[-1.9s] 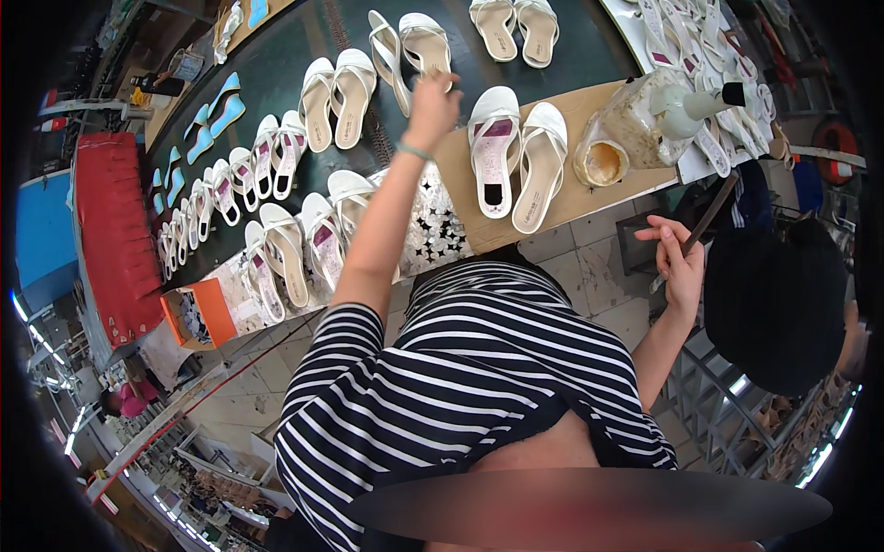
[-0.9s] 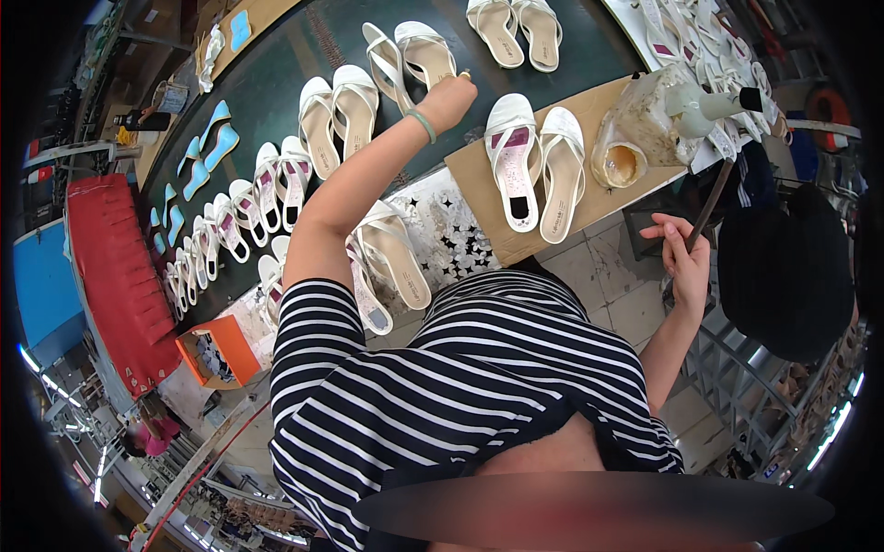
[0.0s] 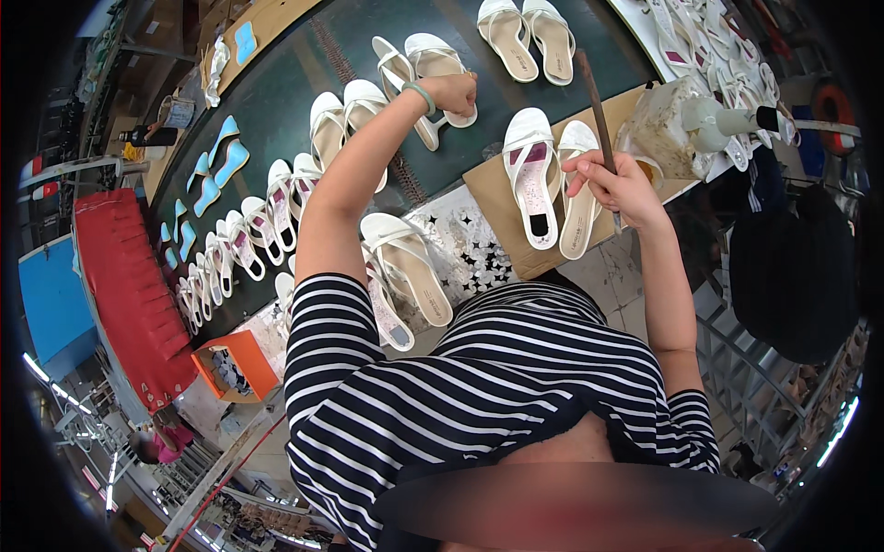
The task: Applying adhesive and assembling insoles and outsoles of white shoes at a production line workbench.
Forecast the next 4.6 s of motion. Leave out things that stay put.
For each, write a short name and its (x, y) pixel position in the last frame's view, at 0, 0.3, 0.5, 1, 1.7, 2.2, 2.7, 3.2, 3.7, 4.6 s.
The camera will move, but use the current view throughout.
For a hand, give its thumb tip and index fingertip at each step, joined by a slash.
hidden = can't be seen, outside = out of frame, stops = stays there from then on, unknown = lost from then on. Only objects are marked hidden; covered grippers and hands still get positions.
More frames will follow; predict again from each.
long-handled glue brush: (601, 135) (628, 155) (677, 174) (716, 232) (724, 253) (690, 210) (704, 209) (704, 236) (698, 229) (673, 190)
left hand: (465, 114)/(459, 108) (464, 115)/(461, 110) (463, 115)/(459, 110) (461, 117)/(457, 112) (461, 119)/(467, 116) (460, 120)/(460, 114) (452, 119)/(455, 114) (452, 117)/(428, 82) (463, 113)/(422, 90) (505, 123)/(449, 77)
right hand: (582, 163)/(567, 169) (604, 177)/(589, 180) (642, 175)/(625, 173) (714, 203)/(683, 189) (726, 222)/(692, 214) (656, 190)/(656, 187) (662, 185)/(661, 182) (669, 211)/(665, 205) (691, 216)/(680, 206) (601, 153)/(597, 145)

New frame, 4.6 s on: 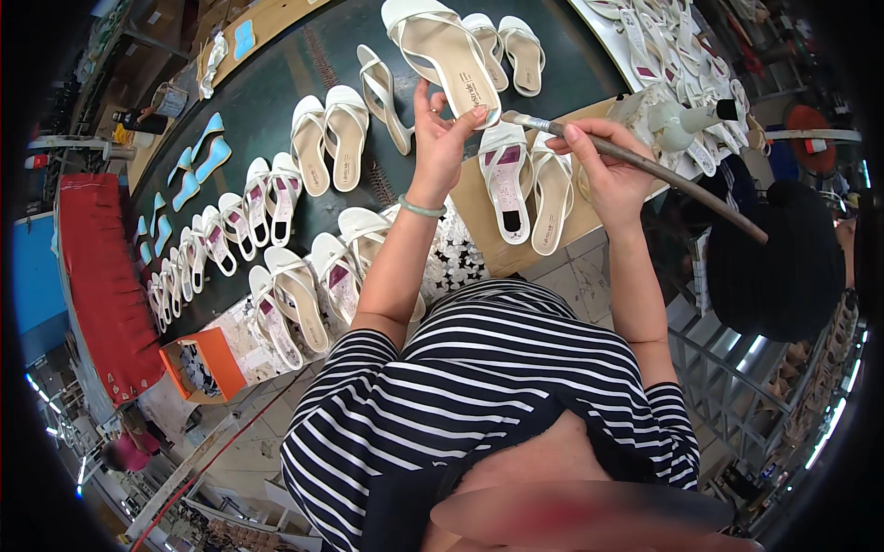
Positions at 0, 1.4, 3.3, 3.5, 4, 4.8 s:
long-handled glue brush: (638, 161) (652, 200) (645, 203) (634, 223) (696, 176) (583, 139)
white sandal with beige insole: (446, 58) (463, 62) (460, 75) (454, 74) (465, 82) (474, 82)
left hand: (484, 113)/(435, 73) (508, 130)/(443, 80) (495, 125)/(443, 88) (487, 123)/(440, 90) (480, 118)/(454, 90) (514, 137)/(462, 97)
right hand: (570, 130)/(567, 125) (575, 151)/(578, 146) (571, 156)/(574, 151) (559, 175)/(559, 169) (720, 145)/(696, 133) (526, 164)/(532, 122)

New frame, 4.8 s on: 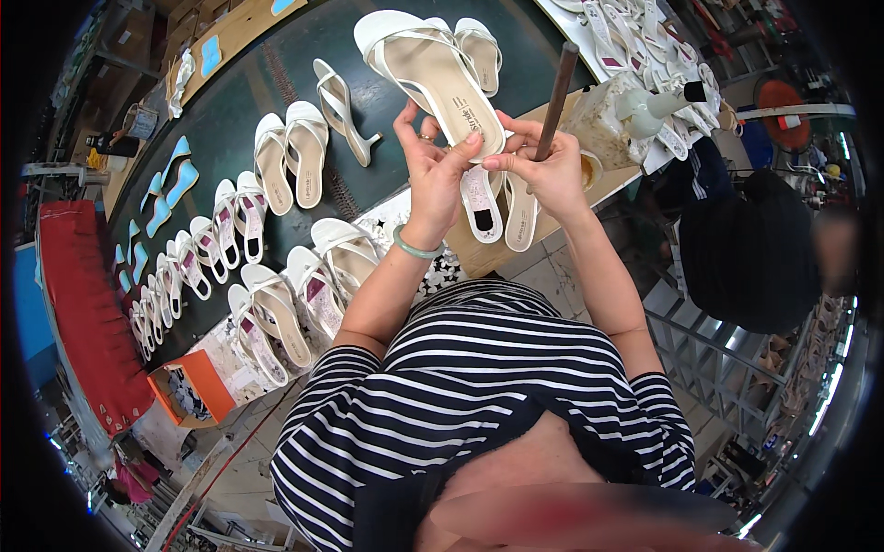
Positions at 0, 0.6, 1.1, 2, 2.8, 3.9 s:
long-handled glue brush: (548, 131) (572, 123) (574, 125) (522, 274) (520, 222) (616, 216)
white sandal with beige insole: (434, 83) (450, 83) (452, 78) (429, 76) (433, 80) (371, 90)
left hand: (477, 135)/(423, 99) (478, 140)/(436, 97) (480, 140)/(435, 92) (468, 131)/(414, 91) (471, 133)/(420, 95) (386, 140)/(369, 129)
right hand: (491, 161)/(495, 119) (504, 157)/(503, 126) (534, 119)/(514, 121) (494, 256)/(520, 146) (492, 214)/(516, 126) (592, 229)/(599, 214)

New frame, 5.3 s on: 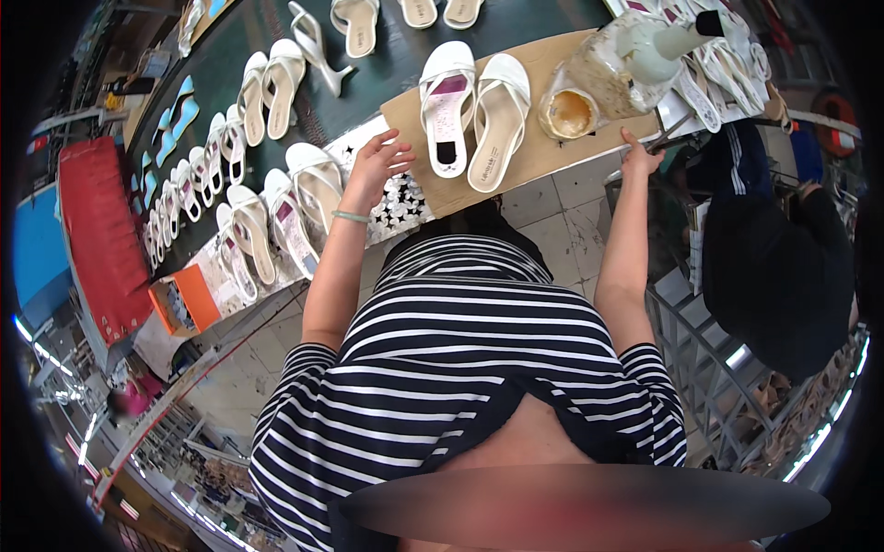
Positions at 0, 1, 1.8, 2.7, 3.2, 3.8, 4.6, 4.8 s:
long-handled glue brush: hidden (526, 153) outside outside (497, 8) (631, 6) (644, 166) (625, 151)
white sandal with purple patch, no insole: (446, 109) (450, 115) outside outside outside outside outside outside
white sandal with beige insole: (499, 121) (499, 121) outside outside stops
white sandal with beige insole: (418, 10) (418, 10) (418, 10) (418, 10) outside outside stops
white sandal with beige insole: (464, 10) (464, 10) (464, 10) (464, 10) outside outside stops
left hand: (401, 139)/(401, 130) (435, 126)/(468, 131) outside outside (407, 3)/(423, 4) (429, 66)/(428, 58) outside outside
right hand: (628, 137)/(668, 151) (514, 162)/(511, 174) outside outside outside/(474, 9) outside (616, 138)/(613, 135) (595, 127)/(595, 121)

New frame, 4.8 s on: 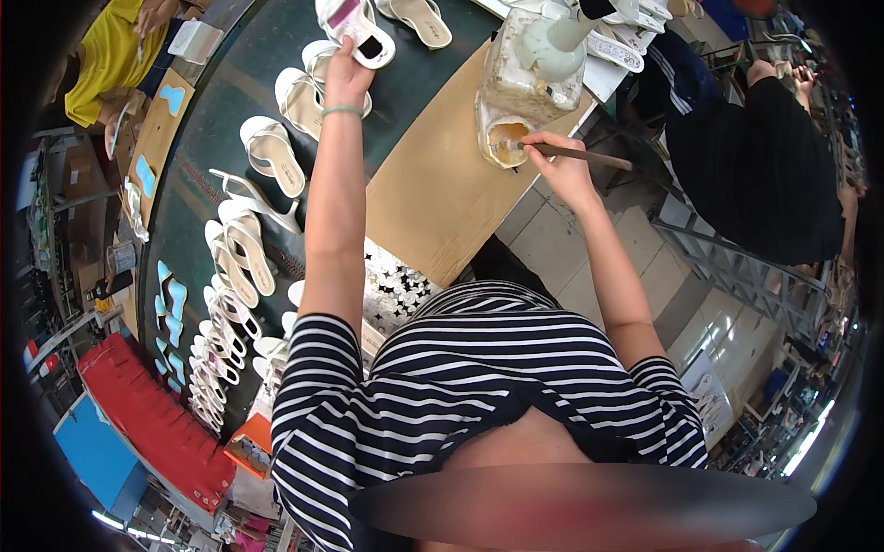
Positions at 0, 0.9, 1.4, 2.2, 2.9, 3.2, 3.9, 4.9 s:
long-handled glue brush: (566, 153) (596, 164) (537, 242) (474, 220) (485, 204) (483, 208) (474, 218) (482, 243)
white sandal with purple patch, no insole: (354, 25) (313, 186) (335, 211) (356, 219) (360, 210) (358, 212) (350, 221) (355, 235)
left hand: (345, 36)/(355, 26) (284, 193)/(311, 153) (302, 213)/(311, 147) (309, 213)/(321, 149) (314, 208)/(323, 145) (314, 210)/(316, 144) (311, 223)/(304, 153) (315, 229)/(307, 154)
right hand: (530, 147)/(527, 141) (567, 157)/(559, 158) (426, 220)/(413, 191) (360, 194)/(343, 176) (379, 162)/(369, 148) (383, 156)/(374, 145) (365, 163)/(355, 151) (356, 213)/(343, 207)

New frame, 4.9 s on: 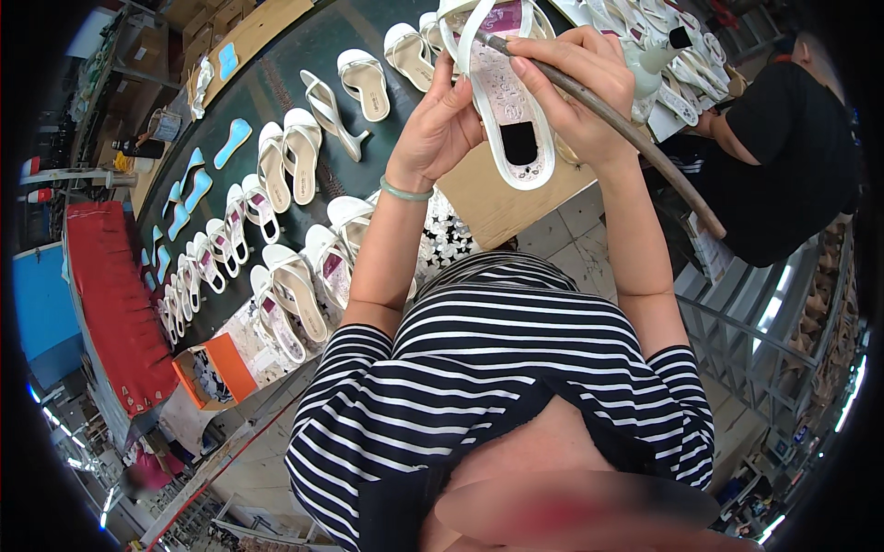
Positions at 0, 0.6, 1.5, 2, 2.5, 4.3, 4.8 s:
long-handled glue brush: (608, 115) (628, 107) (560, 164) (626, 122) (566, 129) (589, 151) (571, 175)
white sandal with purple patch, no insole: (506, 86) (499, 86) (482, 68) (483, 62) (492, 60) (489, 63) (481, 64)
left hand: (464, 77)/(470, 37) (464, 82)/(465, 40) (461, 76)/(458, 49) (462, 65)/(461, 46) (473, 63)/(476, 47) (467, 62)/(468, 46) (461, 58)/(458, 48)
right hand: (521, 65)/(520, 51) (541, 68)/(541, 57) (534, 139)/(517, 125) (588, 114)/(580, 99) (545, 105)/(532, 91) (570, 135)/(552, 120) (563, 177)/(539, 158)

